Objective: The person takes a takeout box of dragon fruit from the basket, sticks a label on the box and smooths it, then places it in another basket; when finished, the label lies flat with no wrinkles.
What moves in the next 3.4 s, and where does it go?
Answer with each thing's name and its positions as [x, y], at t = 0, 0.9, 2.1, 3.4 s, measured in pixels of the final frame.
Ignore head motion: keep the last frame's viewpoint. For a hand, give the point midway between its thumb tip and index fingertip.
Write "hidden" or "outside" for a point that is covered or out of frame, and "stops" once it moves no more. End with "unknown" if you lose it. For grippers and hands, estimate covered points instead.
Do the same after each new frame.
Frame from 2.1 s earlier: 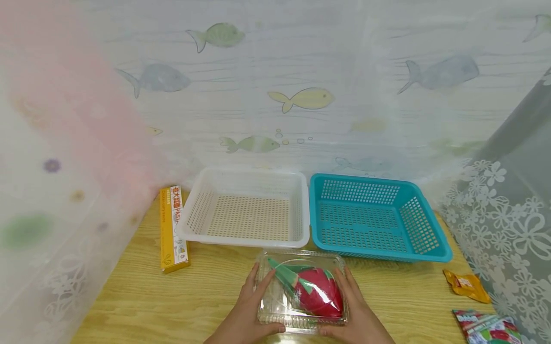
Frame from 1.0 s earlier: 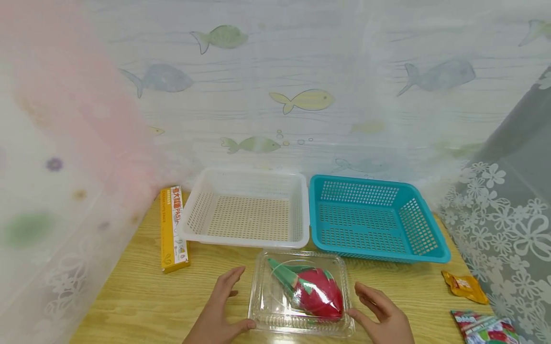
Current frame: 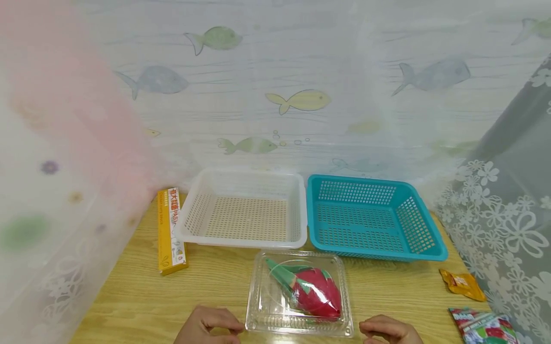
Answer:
left hand: [239, 331] [250, 342] outside outside
right hand: [363, 330] [358, 340] outside outside

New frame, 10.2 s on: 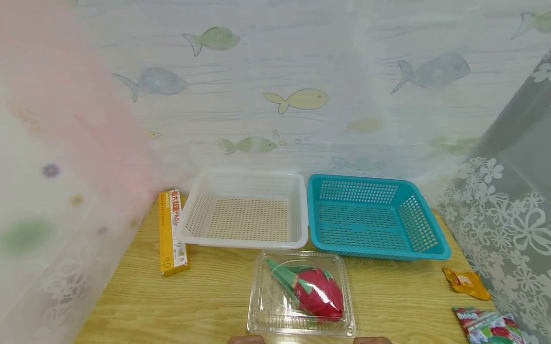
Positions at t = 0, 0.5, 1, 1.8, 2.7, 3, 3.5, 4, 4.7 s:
strip of white dragon fruit labels: hidden hidden hidden [307, 338] [303, 325] [302, 316] [303, 301] [304, 289] [304, 282]
left hand: outside outside outside [275, 334] [271, 312] [271, 302] [271, 290] [271, 281] [273, 274]

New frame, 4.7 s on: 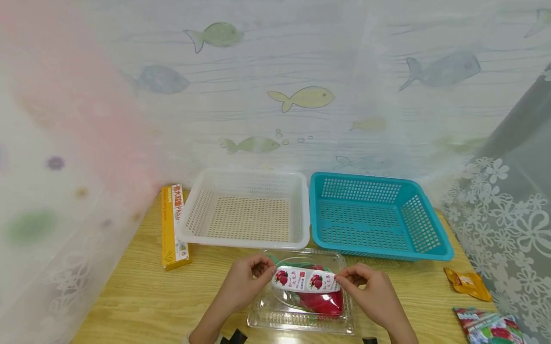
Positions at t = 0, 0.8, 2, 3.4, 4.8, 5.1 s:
right hand: [334, 279] [341, 273] [329, 266] [303, 275] [302, 276] [303, 270]

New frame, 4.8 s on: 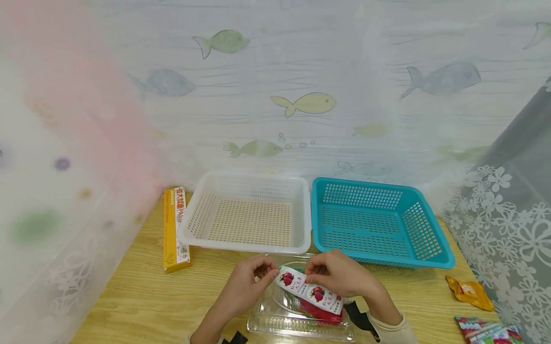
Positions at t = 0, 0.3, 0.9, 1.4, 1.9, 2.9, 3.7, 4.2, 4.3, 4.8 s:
strip of white dragon fruit labels: [307, 290] [306, 284] [305, 270] [306, 262] [303, 258] [298, 253] stops
left hand: [277, 272] [274, 270] [275, 268] [281, 264] [284, 260] [296, 257] stops
right hand: [303, 281] [303, 274] [306, 262] [308, 255] [308, 254] [303, 253] [304, 249] [302, 250] stops

